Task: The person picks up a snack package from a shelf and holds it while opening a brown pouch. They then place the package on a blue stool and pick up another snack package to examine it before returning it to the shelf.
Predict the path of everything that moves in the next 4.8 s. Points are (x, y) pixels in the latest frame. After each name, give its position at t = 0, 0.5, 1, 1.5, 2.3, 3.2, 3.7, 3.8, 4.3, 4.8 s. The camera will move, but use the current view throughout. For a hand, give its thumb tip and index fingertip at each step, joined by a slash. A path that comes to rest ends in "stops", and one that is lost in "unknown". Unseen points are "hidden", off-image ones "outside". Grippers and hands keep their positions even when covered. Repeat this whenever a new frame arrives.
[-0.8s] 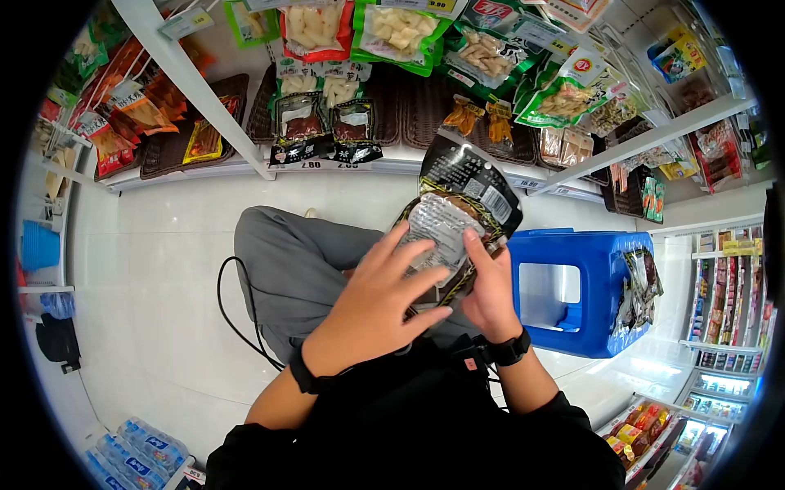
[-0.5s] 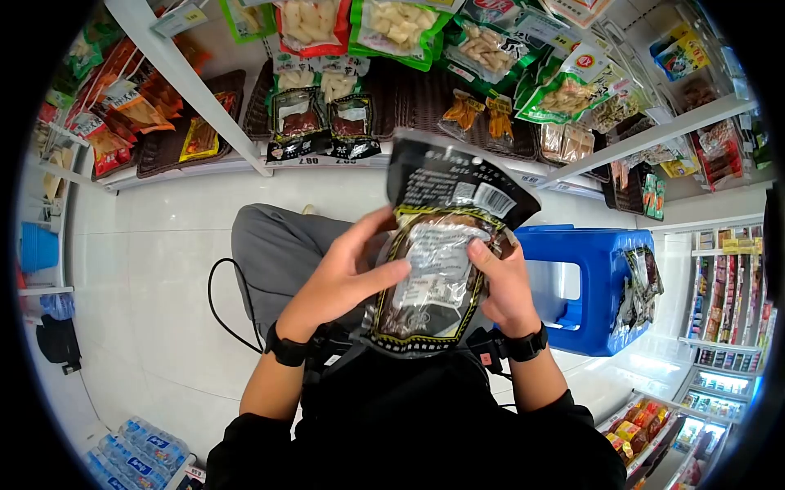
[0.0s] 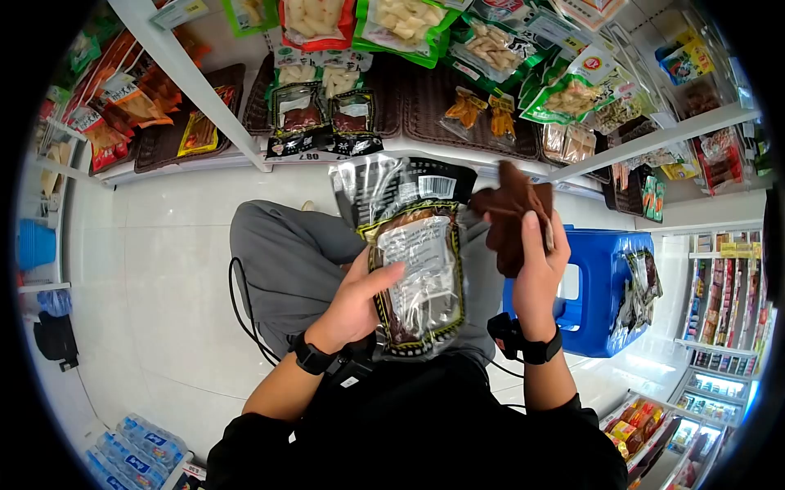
black vacuum-packed meat snack package: (411, 255) (381, 226) (380, 236) (378, 230) (411, 279) (363, 228) (365, 225) (357, 220) (354, 219) (364, 217)
brown cloth: (513, 214) (415, 202) (413, 196) (395, 226) hidden (402, 209) (406, 164) (404, 175) (416, 190) (436, 224)
left hand: (400, 264)/(413, 227) (386, 236)/(409, 218) (366, 243)/(393, 222) (368, 264)/(385, 189) (371, 286)/(381, 232) (348, 231)/(393, 201) (338, 243)/(376, 201) (320, 233)/(368, 192) (289, 209)/(349, 176) (313, 236)/(372, 214)
right hand: (525, 212)/(514, 197) (400, 266)/(397, 219) (390, 243)/(407, 187) (379, 259)/(381, 215) (448, 280)/(430, 244) (379, 286)/(381, 218) (389, 222)/(409, 148) (381, 230)/(405, 160) (405, 229)/(417, 186) (423, 219)/(425, 210)

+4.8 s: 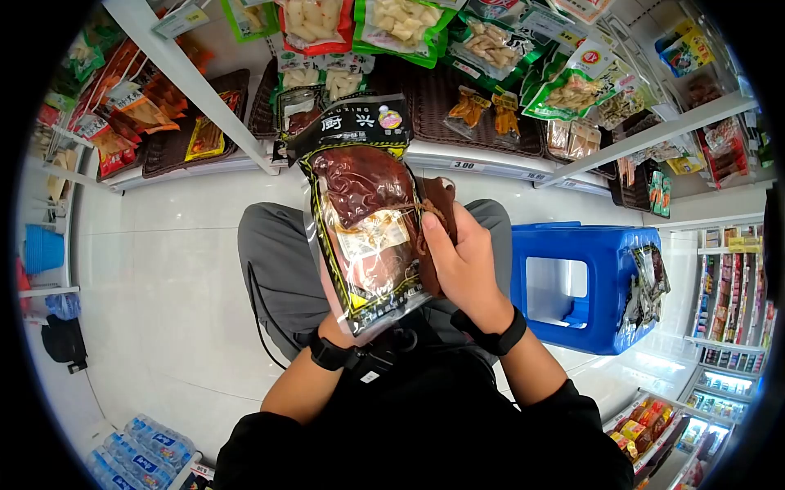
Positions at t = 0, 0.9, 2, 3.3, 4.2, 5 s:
black vacuum-packed meat snack package: (365, 216) (324, 207) (346, 207) (336, 214) hidden (277, 191)
brown cloth: (437, 220) (380, 220) (483, 243) (389, 201) (422, 114) (381, 105)
left hand: (316, 234)/(373, 213) (290, 226)/(339, 186) (295, 214)/(323, 170) (305, 212)/(330, 184) unknown
right hand: (424, 216)/(426, 208) (377, 305)/(375, 234) (493, 221)/(485, 233) (388, 243)/(392, 205) (430, 130)/(433, 116) (347, 257)/(327, 196)

